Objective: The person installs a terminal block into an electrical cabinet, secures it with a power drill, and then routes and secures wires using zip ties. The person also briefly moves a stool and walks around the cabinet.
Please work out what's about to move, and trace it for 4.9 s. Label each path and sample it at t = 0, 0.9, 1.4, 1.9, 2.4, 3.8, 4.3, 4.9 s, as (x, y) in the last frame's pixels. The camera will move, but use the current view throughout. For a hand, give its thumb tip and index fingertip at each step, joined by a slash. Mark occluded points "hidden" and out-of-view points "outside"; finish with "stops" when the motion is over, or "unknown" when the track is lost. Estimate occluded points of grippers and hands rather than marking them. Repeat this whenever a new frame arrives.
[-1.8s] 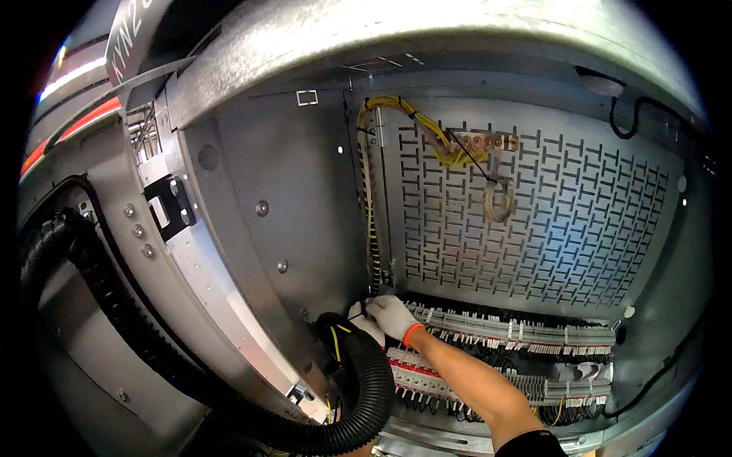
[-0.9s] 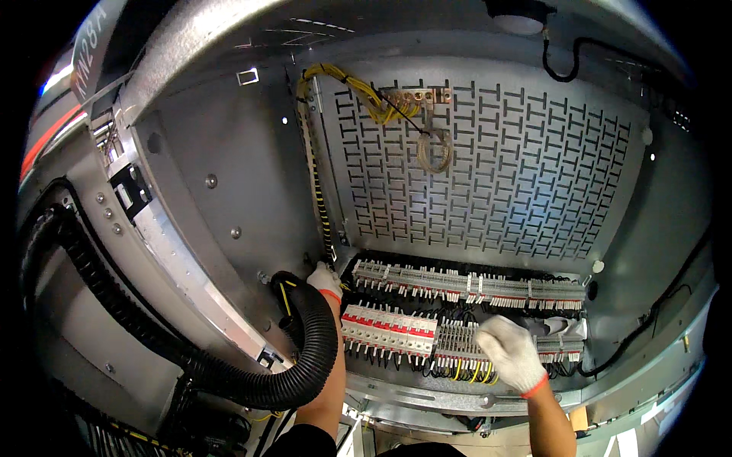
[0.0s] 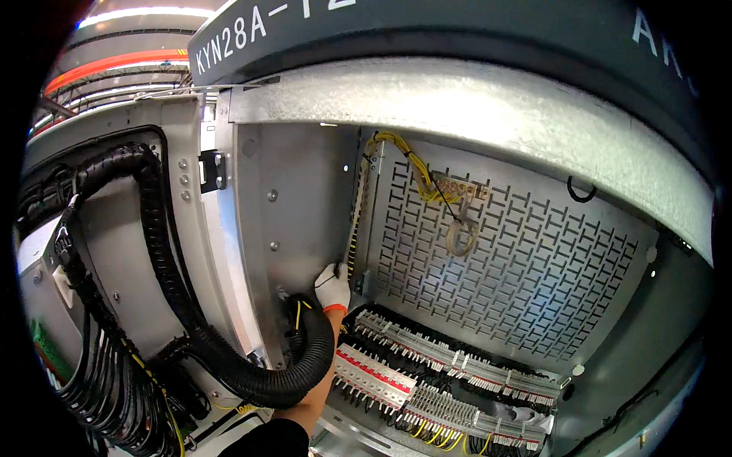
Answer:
bunch of black zip ties: (333, 275) (350, 233) (366, 190) (362, 176) (346, 149) (478, 220) (441, 410) outside
left hand: (341, 262)/(336, 265) (357, 220)/(346, 217) (367, 187)/(354, 179) (367, 162)/(356, 167) (352, 143)/(349, 148) (483, 214)/(477, 209) (459, 407)/(462, 400) outside
right hand: outside outside/(461, 455) (456, 456)/(460, 455) outside (454, 456)/(460, 456) outside outside outside

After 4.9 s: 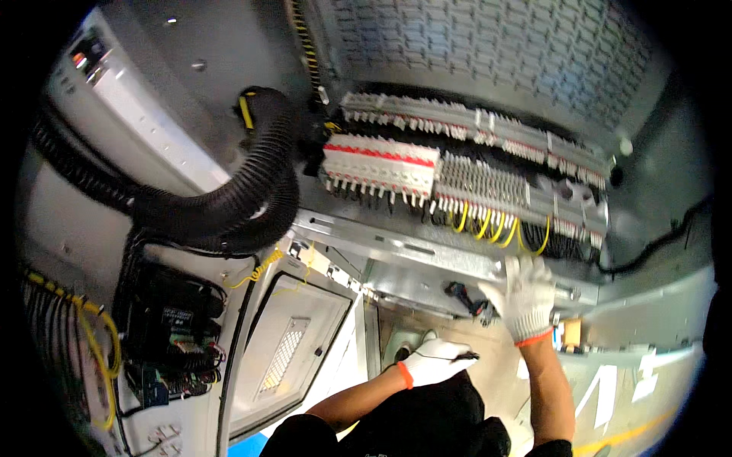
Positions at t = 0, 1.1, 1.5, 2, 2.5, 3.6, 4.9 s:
bunch of black zip ties: (462, 358) (419, 358) (365, 400) (387, 424) (404, 391) (416, 440) outside
blue and black cordless drill: (467, 300) (467, 300) (467, 300) (467, 300) (467, 300) (457, 302) (443, 426)
left hand: (468, 362)/(463, 359) (419, 354)/(427, 357) (366, 392)/(372, 388) (385, 417)/(391, 416) (408, 387)/(410, 387) (411, 436)/(417, 433) outside

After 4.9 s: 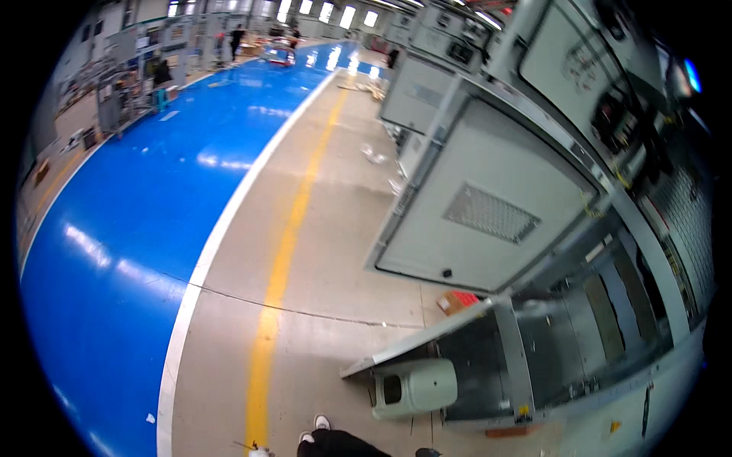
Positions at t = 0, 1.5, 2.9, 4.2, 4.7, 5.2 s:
blue and black cordless drill: (428, 452) hidden hidden hidden (260, 141) (304, 155)
pale green plastic stool: (414, 387) (414, 387) hidden hidden (330, 259) (379, 211)
left hand: outside/(275, 456) (258, 401)/(249, 401) (196, 395)/(190, 400) (203, 209)/(198, 214) (256, 153)/(249, 156) (297, 163)/(292, 163)
right hand: outside (412, 393)/(414, 393) (359, 314)/(363, 317) (333, 207)/(335, 221) (348, 241)/(345, 248) (387, 197)/(382, 203)

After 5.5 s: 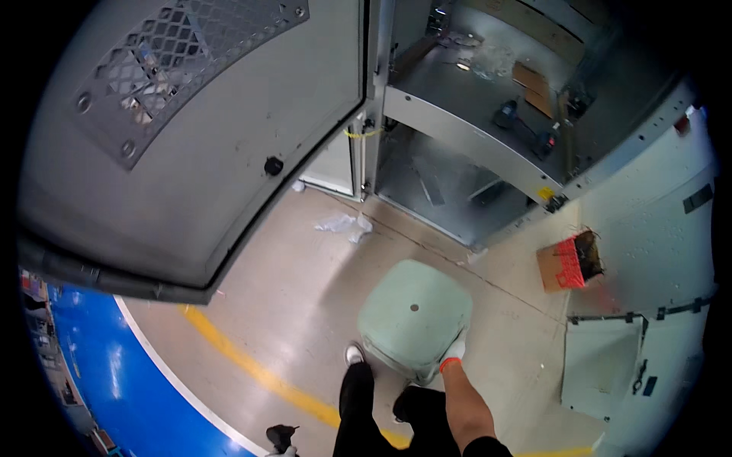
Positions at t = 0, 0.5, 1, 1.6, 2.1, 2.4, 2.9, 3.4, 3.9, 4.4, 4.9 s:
blue and black cordless drill: (280, 439) (295, 424) (321, 398) (551, 35) (479, 78) (475, 67) stops
pale green plastic stool: (414, 314) (403, 281) stops
left hand: (296, 446)/(295, 454) (323, 438)/(324, 445) (304, 383)/(297, 390) (439, 116)/(441, 123) (427, 106)/(436, 117) (435, 129)/(419, 143) (645, 87)/(648, 123) unknown
right hand: (466, 330)/(451, 327) (436, 323)/(429, 321) (467, 359)/(458, 363) (511, 307)/(500, 313) (593, 288)/(576, 284) (583, 297)/(559, 291) unknown

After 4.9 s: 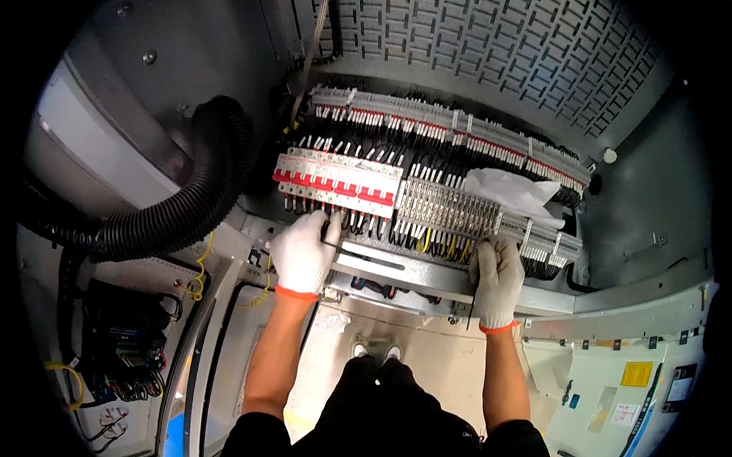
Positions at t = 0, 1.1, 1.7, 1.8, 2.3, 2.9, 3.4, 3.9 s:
bunch of black zip ties: (329, 243) (293, 230) (297, 244) (292, 242) (279, 240) (277, 242) (283, 239) (291, 236)
left hand: (338, 214)/(325, 226) (360, 209)/(350, 218) (358, 203)/(350, 210) (360, 201)/(353, 212) (351, 195)/(339, 207) (348, 197)/(334, 205) (356, 200)/(346, 210) (361, 200)/(354, 213)
right hand: (487, 244)/(482, 245) (480, 220)/(481, 218) (478, 232)/(477, 228) (480, 234)/(481, 231) (469, 229)/(470, 229) (467, 222)/(471, 219) (473, 228)/(476, 226) (481, 223)/(479, 227)

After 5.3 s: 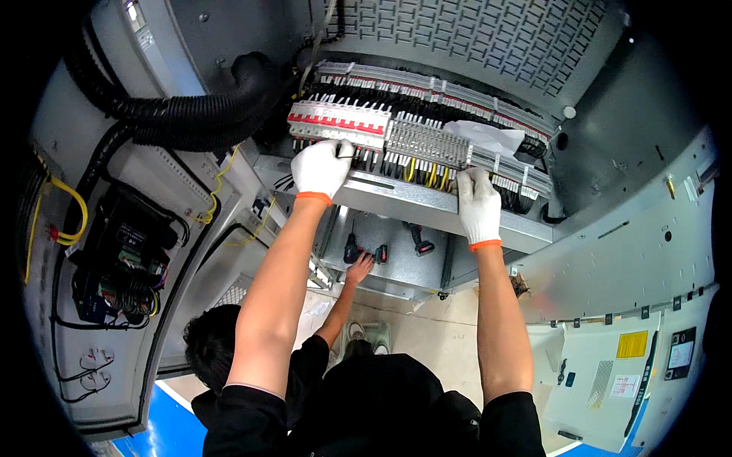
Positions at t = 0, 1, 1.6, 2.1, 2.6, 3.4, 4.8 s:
bunch of black zip ties: (285, 183) (286, 181) (290, 184) (404, 273) (388, 338) (372, 312) (352, 308)
single black zip tie: hidden hidden hidden hidden hidden (406, 323) (388, 319)
left hand: (349, 140)/(337, 152) (348, 141)/(337, 150) (351, 141)/(344, 155) (413, 250)/(404, 255) (399, 329)/(392, 331) (383, 305)/(375, 307) (363, 297)/(365, 305)
right hand: (464, 174)/(466, 177) (459, 172)/(463, 176) (467, 183)/(467, 182) (445, 280)/(444, 290) (407, 341)/(409, 345) (431, 337)/(430, 338) (406, 332)/(406, 332)

